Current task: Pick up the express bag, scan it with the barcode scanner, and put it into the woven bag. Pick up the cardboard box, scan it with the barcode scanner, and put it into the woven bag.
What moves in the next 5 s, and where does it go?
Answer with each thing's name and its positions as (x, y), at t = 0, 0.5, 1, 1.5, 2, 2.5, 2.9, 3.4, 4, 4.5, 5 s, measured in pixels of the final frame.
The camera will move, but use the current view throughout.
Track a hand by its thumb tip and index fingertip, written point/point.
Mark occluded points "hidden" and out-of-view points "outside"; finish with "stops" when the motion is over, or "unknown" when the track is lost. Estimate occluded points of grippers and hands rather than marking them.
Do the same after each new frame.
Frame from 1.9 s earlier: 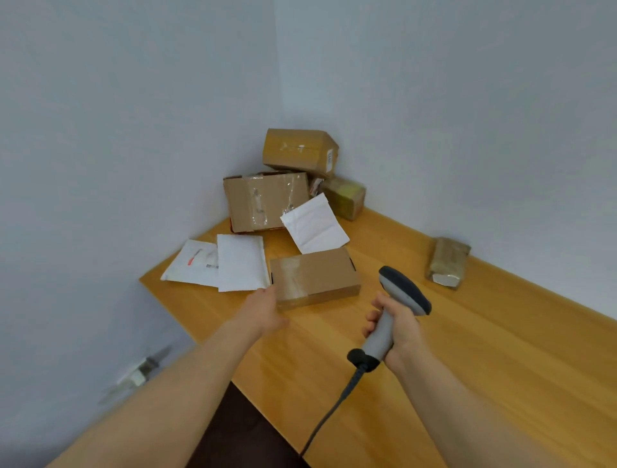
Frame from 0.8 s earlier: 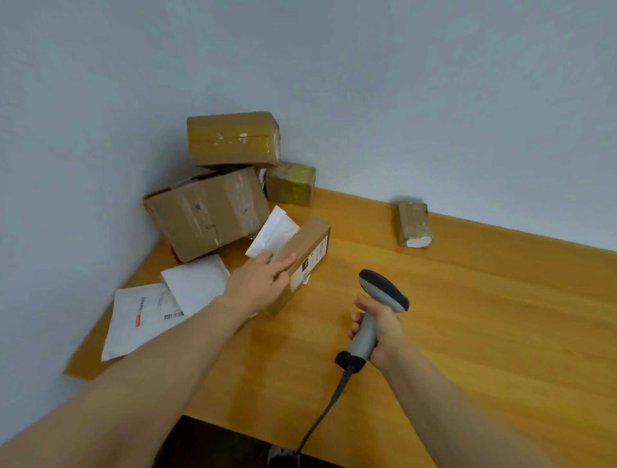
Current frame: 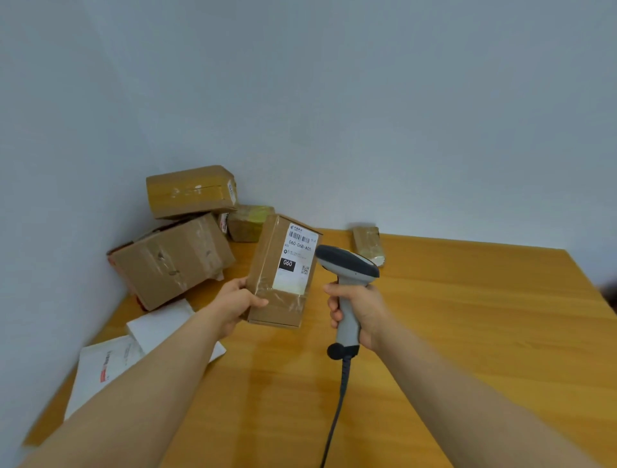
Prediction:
gray barcode scanner: (348, 292) (357, 285) (369, 293) (517, 374) outside outside outside outside outside outside outside
flat brown cardboard box: (283, 271) (287, 269) (300, 271) (469, 318) outside outside outside outside outside outside hidden
left hand: (267, 307)/(263, 284) (273, 302)/(269, 281) (282, 303)/(284, 285) (429, 345)/(427, 328) outside outside outside outside outside outside outside
right hand: (320, 291)/(328, 295) (330, 283)/(339, 286) (342, 287)/(349, 292) (485, 360)/(486, 359) outside outside outside outside outside outside outside

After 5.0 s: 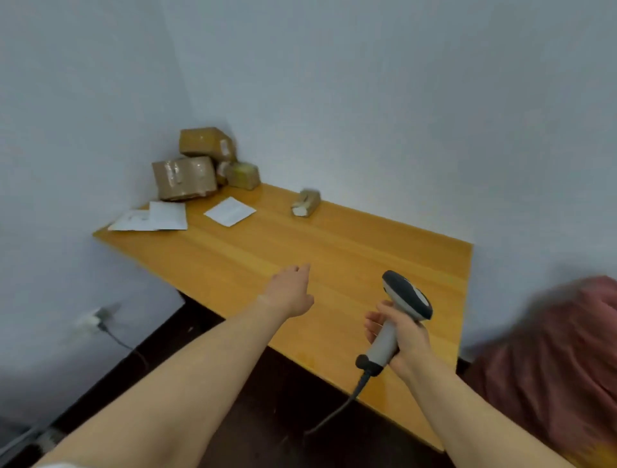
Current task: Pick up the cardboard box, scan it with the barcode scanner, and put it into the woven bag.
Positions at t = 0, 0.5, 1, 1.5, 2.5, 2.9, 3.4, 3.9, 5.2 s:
gray barcode scanner: (397, 317) (217, 241) (214, 205) (208, 205) (192, 183) (187, 177) (180, 172) (178, 168) (258, 225)
small white express bag: (168, 215) (168, 215) (168, 215) (174, 215) (194, 168) (188, 175) (195, 165) (201, 163) (246, 208)
left hand: (313, 292)/(308, 258) (146, 256)/(139, 240) (150, 232)/(149, 217) (171, 231)/(176, 211) (166, 165)/(171, 163) (163, 159)/(167, 159) (170, 166)/(171, 163) (177, 165)/(181, 162) (217, 194)/(228, 191)
right hand: (373, 308)/(373, 310) (199, 243)/(201, 244) (200, 205)/(202, 207) (197, 204)/(197, 205) (179, 177)/(185, 185) (177, 184)/(179, 182) (168, 174)/(171, 174) (166, 171)/(168, 170) (250, 216)/(257, 219)

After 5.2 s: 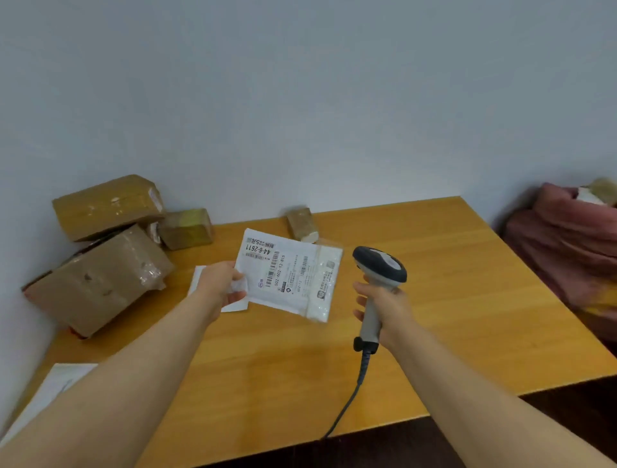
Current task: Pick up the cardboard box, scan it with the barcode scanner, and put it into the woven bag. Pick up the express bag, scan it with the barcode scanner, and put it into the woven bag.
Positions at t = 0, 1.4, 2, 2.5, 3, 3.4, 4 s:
gray barcode scanner: (376, 290) outside outside outside outside outside (613, 304)
small white express bag: (287, 274) outside outside outside outside outside hidden
left hand: (238, 281)/(245, 266) outside outside outside outside outside (539, 309)/(500, 284)
right hand: (351, 284)/(360, 282) outside outside outside outside outside (596, 313)/(594, 310)

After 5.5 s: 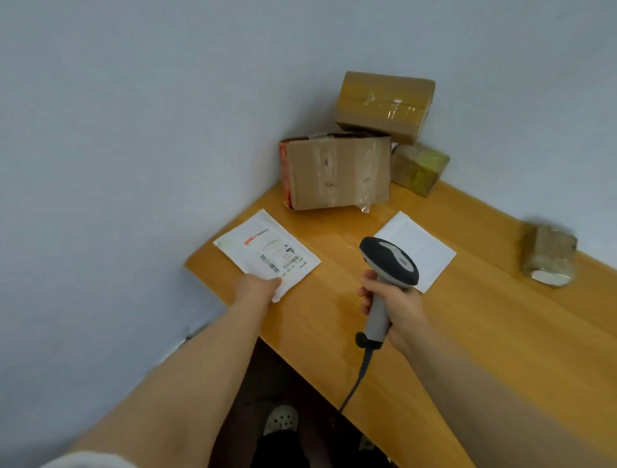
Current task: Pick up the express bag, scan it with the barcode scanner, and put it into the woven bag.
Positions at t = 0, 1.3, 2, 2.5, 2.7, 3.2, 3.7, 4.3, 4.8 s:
gray barcode scanner: (385, 285) (602, 388) (572, 399) (581, 408) (589, 422) outside outside hidden hidden
white express bag with red logo: (267, 253) (545, 385) (449, 305) (448, 301) (461, 314) outside outside hidden hidden
left hand: (280, 279)/(265, 285) (426, 290)/(429, 282) (405, 222)/(406, 238) (408, 223)/(408, 233) (416, 229)/(416, 243) (543, 304)/(510, 308) outside outside unknown
right hand: (358, 284)/(362, 282) (549, 357)/(567, 346) (504, 379)/(537, 402) (508, 387)/(543, 411) (516, 398)/(550, 424) outside outside outside unknown

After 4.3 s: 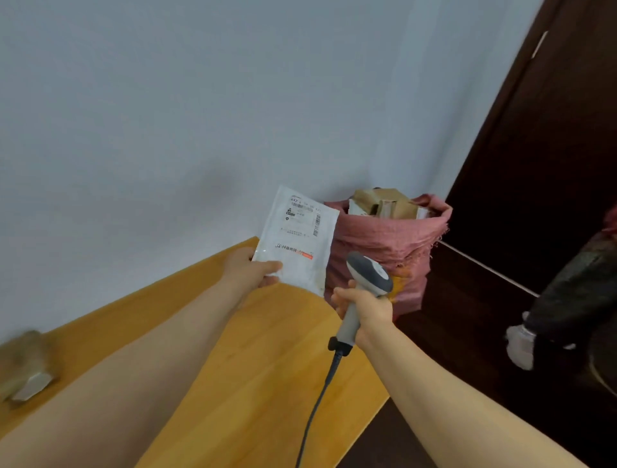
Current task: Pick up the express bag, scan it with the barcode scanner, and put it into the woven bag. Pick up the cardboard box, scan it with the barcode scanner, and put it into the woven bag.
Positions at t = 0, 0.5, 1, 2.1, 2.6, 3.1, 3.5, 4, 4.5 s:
gray barcode scanner: (361, 296) (453, 243) (435, 234) (420, 313) outside outside outside outside outside
white express bag with red logo: (296, 239) (389, 187) (379, 168) (397, 200) hidden hidden hidden hidden hidden
left hand: (280, 267)/(274, 258) (353, 204)/(359, 207) (366, 185)/(358, 180) (364, 297)/(345, 269) outside unknown
right hand: (335, 297)/(344, 290) (431, 241)/(438, 235) (417, 234)/(418, 229) (399, 314)/(398, 312) outside outside outside outside outside

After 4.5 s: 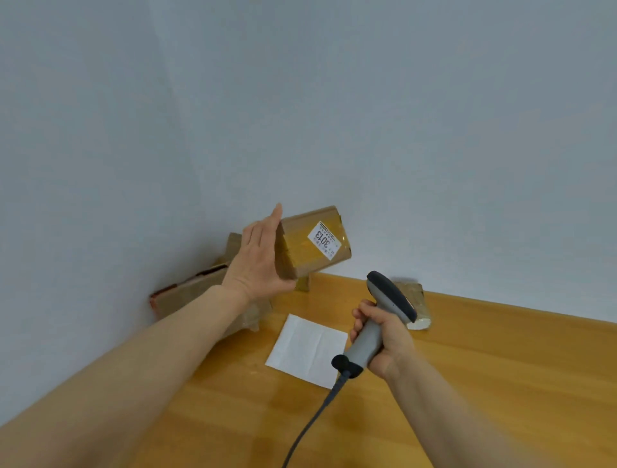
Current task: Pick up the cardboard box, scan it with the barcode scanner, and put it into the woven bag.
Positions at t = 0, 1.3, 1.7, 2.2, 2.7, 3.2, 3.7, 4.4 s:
gray barcode scanner: (380, 319) outside outside (453, 462) outside (454, 466) (457, 465) outside
yellow-taped cardboard box: (301, 244) outside (369, 436) (358, 382) (305, 313) (293, 310) (300, 308) (322, 321)
left hand: (303, 283)/(276, 207) outside (356, 435)/(367, 458) (356, 396)/(383, 400) (290, 315)/(317, 328) (282, 308)/(304, 329) (291, 307)/(310, 326) (314, 316)/(332, 337)
right hand: (352, 310)/(355, 307) outside outside/(424, 466) outside/(416, 432) outside/(406, 465) outside (404, 465)/outside outside

